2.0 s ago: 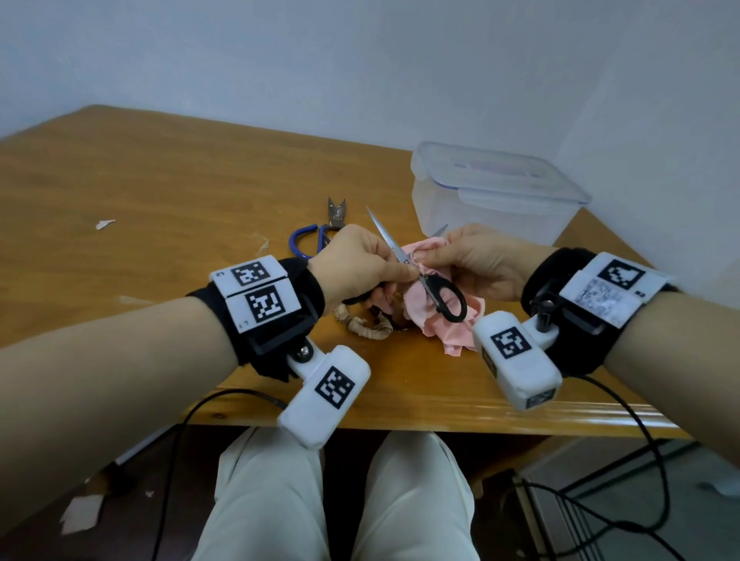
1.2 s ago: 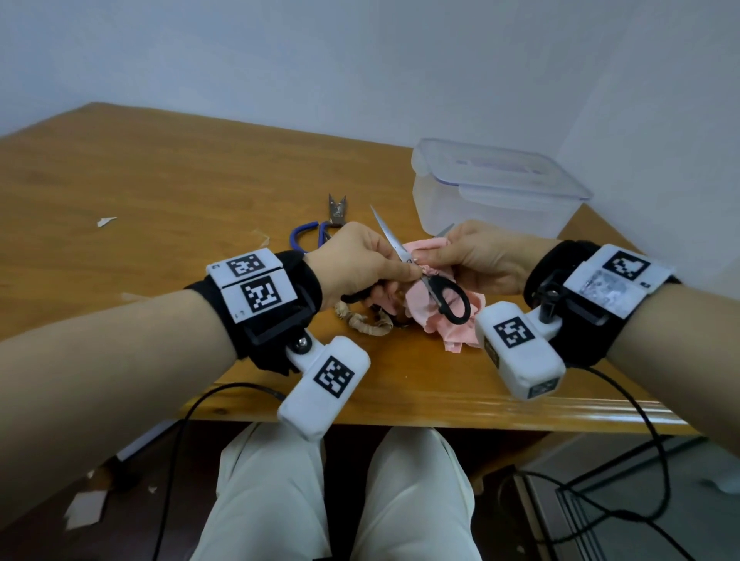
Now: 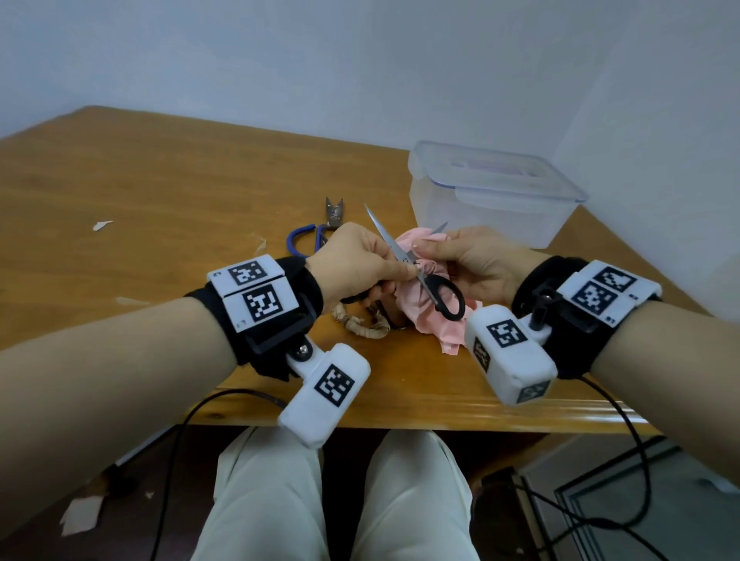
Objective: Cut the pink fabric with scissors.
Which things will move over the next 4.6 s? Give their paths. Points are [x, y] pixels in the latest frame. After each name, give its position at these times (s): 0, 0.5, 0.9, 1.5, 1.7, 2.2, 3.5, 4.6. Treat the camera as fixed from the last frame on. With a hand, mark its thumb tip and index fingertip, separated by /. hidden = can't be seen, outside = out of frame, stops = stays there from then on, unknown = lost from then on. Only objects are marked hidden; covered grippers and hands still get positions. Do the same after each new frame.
black-handled scissors: [413, 267] [410, 268] [408, 263] [405, 265] [401, 264] [399, 273] [403, 263] [405, 267]
right hand: [410, 253]/[404, 252] [417, 243]/[410, 254] [420, 239]/[408, 248] [412, 237]/[404, 243] [413, 237]/[405, 244] [407, 252]/[401, 256] [409, 256]/[393, 259] [400, 259]/[388, 257]

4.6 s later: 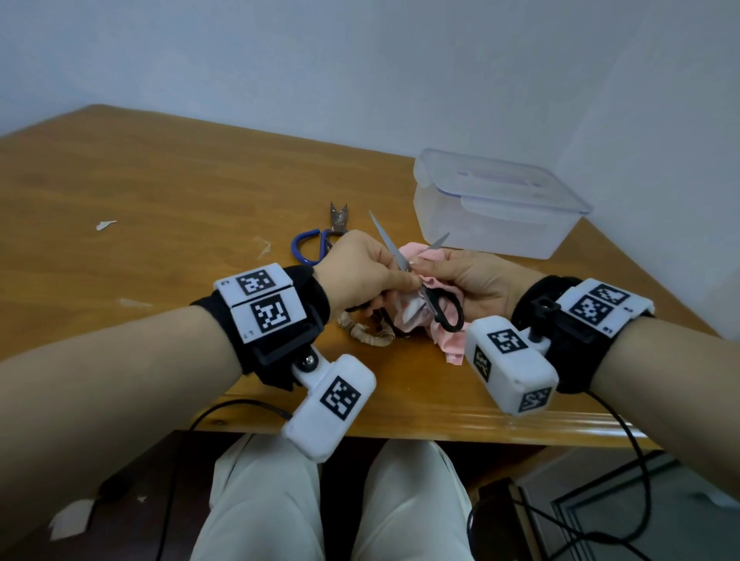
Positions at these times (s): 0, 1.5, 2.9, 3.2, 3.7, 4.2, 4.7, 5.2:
right hand: [408, 267]/[395, 265] [416, 274]/[400, 268] [401, 262]/[390, 271] [400, 254]/[396, 267] [394, 258]/[392, 270] [395, 270]/[387, 275] [399, 256]/[390, 269] [396, 267]/[391, 280]

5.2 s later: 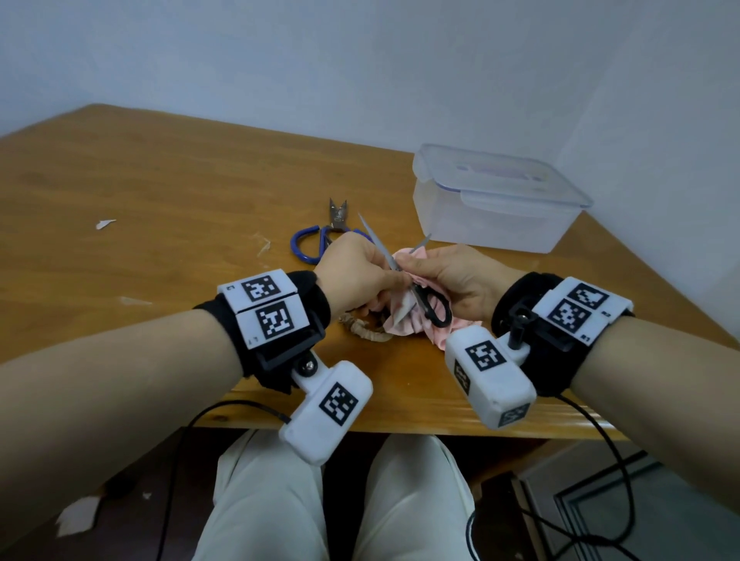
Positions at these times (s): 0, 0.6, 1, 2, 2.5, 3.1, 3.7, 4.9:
right hand: [395, 263]/[390, 275] [405, 249]/[404, 261] [397, 250]/[399, 267] [414, 259]/[401, 270] [413, 254]/[407, 261] [412, 258]/[408, 269] [434, 248]/[422, 266] [392, 259]/[395, 270]

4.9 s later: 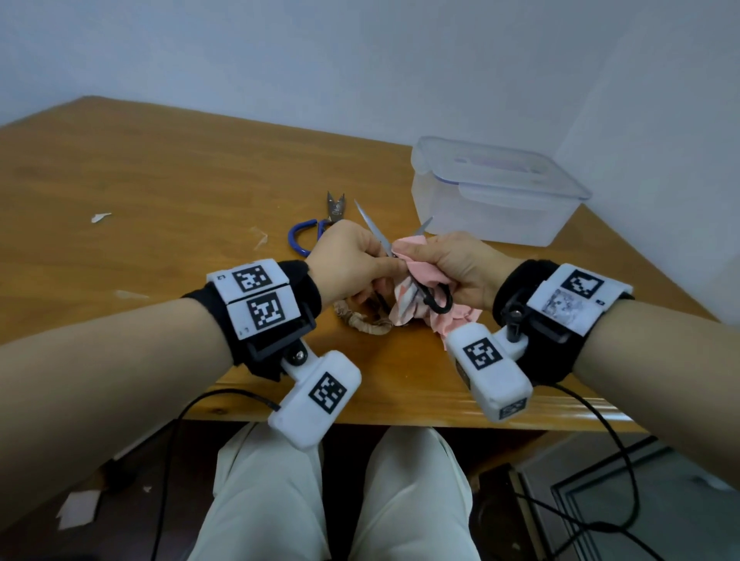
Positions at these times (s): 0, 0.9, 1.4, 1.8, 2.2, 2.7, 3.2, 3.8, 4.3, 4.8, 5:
right hand: [391, 251]/[393, 262] [390, 251]/[382, 255] [392, 253]/[389, 259] [387, 248]/[378, 248] [387, 247]/[390, 264] [390, 239]/[399, 272] [420, 253]/[411, 255] [415, 227]/[410, 249] [399, 257]/[392, 259] [385, 249]/[387, 261] [386, 247]/[388, 255]

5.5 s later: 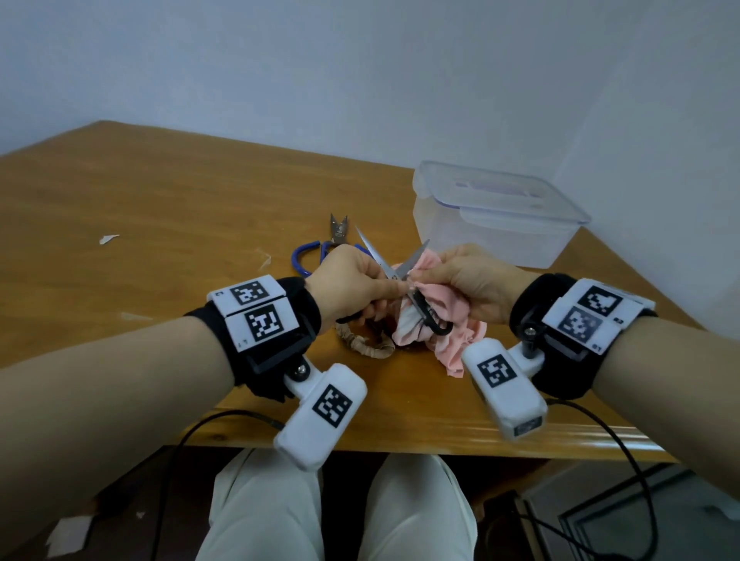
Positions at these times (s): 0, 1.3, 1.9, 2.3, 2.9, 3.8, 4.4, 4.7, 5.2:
pink fabric: [436, 310] [424, 311] [426, 313] [419, 313] [421, 315] stops
left hand: [407, 286]/[387, 308] [396, 288]/[380, 304] [402, 293]/[379, 309] [397, 298]/[379, 316] [398, 300]/[377, 316] [395, 294]/[375, 311] [400, 301]/[380, 311] stops
right hand: [409, 279]/[404, 281] [389, 277]/[384, 284] [398, 287]/[385, 282] [385, 284]/[384, 295] [388, 290]/[383, 289] [415, 273]/[404, 278] [399, 295]/[399, 297] [389, 282]/[390, 294] [386, 267]/[385, 286]

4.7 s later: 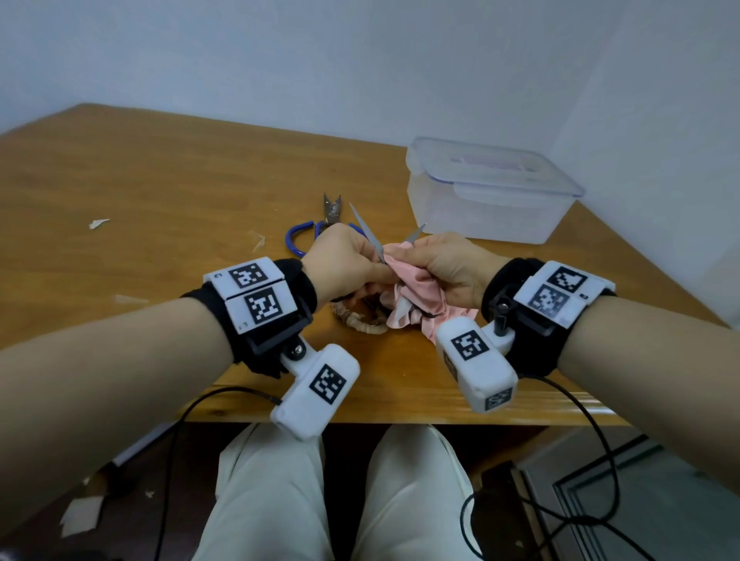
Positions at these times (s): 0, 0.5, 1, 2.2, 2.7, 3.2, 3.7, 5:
left hand: [397, 270]/[378, 287] [396, 273]/[376, 286] [388, 265]/[375, 281] [377, 285]/[367, 294] [383, 275]/[366, 288] [387, 280]/[371, 293] [392, 279]/[369, 289] [392, 274]/[369, 284]
right hand: [383, 258]/[384, 270] [379, 243]/[379, 263] [373, 256]/[373, 261] [362, 261]/[379, 279] [378, 254]/[376, 269] [382, 269]/[378, 270] [386, 260]/[385, 265] [389, 242]/[386, 247]

